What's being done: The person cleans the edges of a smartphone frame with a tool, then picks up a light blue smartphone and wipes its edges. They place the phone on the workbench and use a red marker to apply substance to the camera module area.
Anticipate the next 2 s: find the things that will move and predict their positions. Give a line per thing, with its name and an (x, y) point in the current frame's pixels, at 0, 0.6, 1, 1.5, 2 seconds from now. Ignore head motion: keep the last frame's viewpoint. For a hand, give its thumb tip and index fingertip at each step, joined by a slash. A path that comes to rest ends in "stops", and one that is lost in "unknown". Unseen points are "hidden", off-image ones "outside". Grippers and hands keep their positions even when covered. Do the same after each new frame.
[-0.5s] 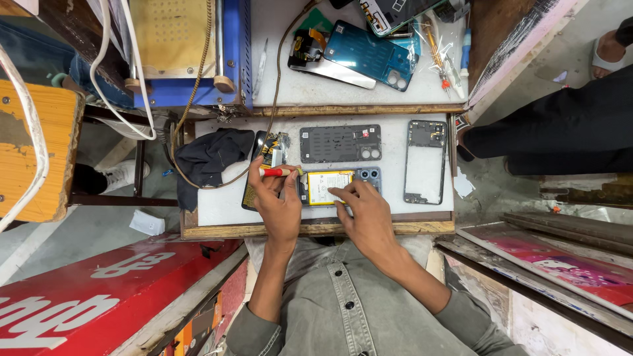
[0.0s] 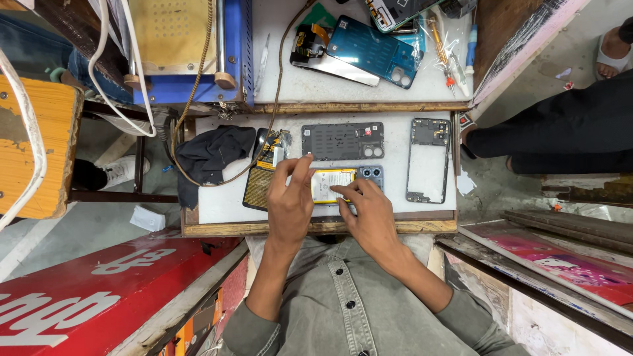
red-handled screwdriver: (283, 167) (289, 164) (295, 163) (303, 163) (305, 164)
left hand: (309, 174)/(306, 157) (301, 169)/(280, 141) (313, 176)/(315, 151) (309, 168)/(307, 144) (303, 171)/(302, 149)

